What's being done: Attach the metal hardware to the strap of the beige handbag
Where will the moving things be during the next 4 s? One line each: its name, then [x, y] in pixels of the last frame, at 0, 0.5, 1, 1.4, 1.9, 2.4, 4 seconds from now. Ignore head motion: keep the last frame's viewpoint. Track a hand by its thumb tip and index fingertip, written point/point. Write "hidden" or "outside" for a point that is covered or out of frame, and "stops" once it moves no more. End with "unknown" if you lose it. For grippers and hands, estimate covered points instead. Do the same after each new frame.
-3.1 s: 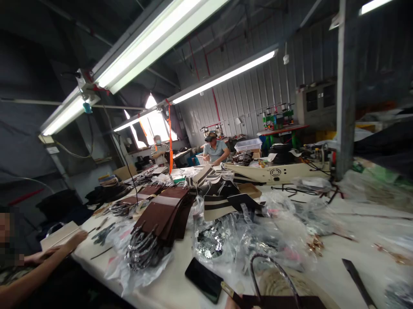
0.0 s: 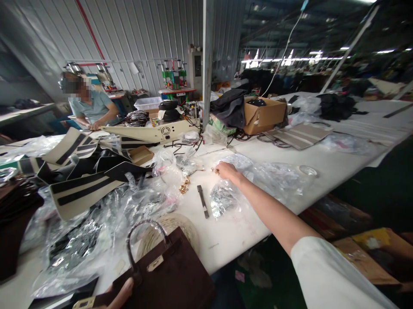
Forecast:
small gold hardware piece: [214, 170] [207, 189] [195, 220] [178, 263] [176, 264] [158, 255] [182, 244]

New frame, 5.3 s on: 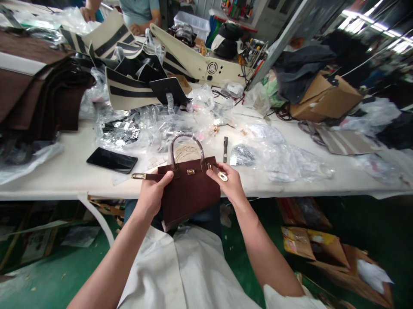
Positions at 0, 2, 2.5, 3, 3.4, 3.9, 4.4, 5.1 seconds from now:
brown handbag with beige lining: [190, 191] hidden [326, 273] hidden [218, 252] [180, 206] [189, 181] [192, 183]

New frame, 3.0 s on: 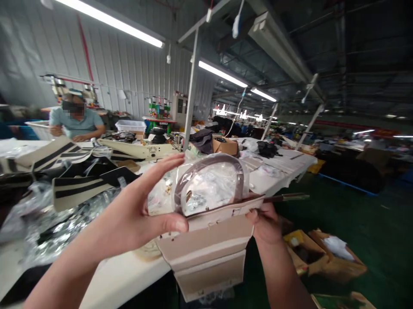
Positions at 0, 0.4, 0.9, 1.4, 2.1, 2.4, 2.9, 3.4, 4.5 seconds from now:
brown handbag with beige lining: [208, 245] [170, 255] [149, 263] [156, 245] [162, 250] [161, 249] [158, 256] [155, 259] [157, 256]
left hand: [188, 225]/[177, 175] [135, 282]/[127, 273] [116, 279]/[117, 277] [136, 232]/[130, 236] [140, 231]/[135, 226] [139, 232]/[139, 228] [133, 242]/[133, 237] [134, 239]/[132, 235] [131, 245]/[139, 241]
right hand: [252, 212]/[238, 201] [195, 210]/[190, 201] [175, 240]/[173, 234] [168, 215]/[171, 214] [168, 218]/[172, 216] [168, 218]/[168, 216] [167, 221]/[163, 215] [168, 221]/[163, 215] [166, 208]/[167, 204]

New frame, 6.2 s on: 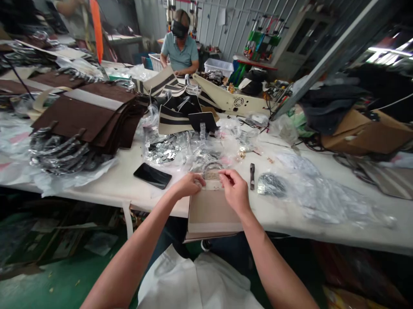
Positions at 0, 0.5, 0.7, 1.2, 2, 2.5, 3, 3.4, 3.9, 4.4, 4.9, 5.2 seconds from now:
small silver backing plate: [221, 175] [229, 186] [229, 186] [227, 188] [222, 187] [214, 185] stops
left hand: [199, 186]/[204, 186] [209, 190]/[212, 181] [209, 190]/[212, 181] [212, 188]/[216, 182] [210, 189]/[215, 186] [210, 189]/[215, 186] [210, 189]/[215, 187] [209, 189]/[215, 186] [209, 189]/[216, 187] [212, 193]/[214, 189] stops
right hand: [221, 173]/[218, 172] [232, 188]/[228, 186] [232, 189]/[228, 188] [231, 189]/[225, 188] [225, 188]/[222, 185] [220, 186]/[213, 187] [219, 186]/[215, 187] [220, 187]/[216, 187] [221, 187]/[215, 188] stops

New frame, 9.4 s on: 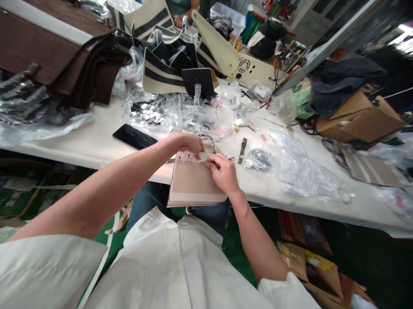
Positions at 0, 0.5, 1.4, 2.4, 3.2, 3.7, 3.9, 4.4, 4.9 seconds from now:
flat dark metal tool: [242, 150] [242, 150] [242, 150] [242, 150] [252, 155] [257, 160] [251, 162] [222, 157] [217, 157]
right hand: [210, 163]/[206, 165] [208, 160]/[205, 160] [207, 162]/[201, 162] [221, 155]/[217, 153] [250, 144]/[255, 140] [262, 138]/[257, 159] [257, 143]/[250, 166] [225, 137]/[224, 160] [216, 141]/[217, 162]

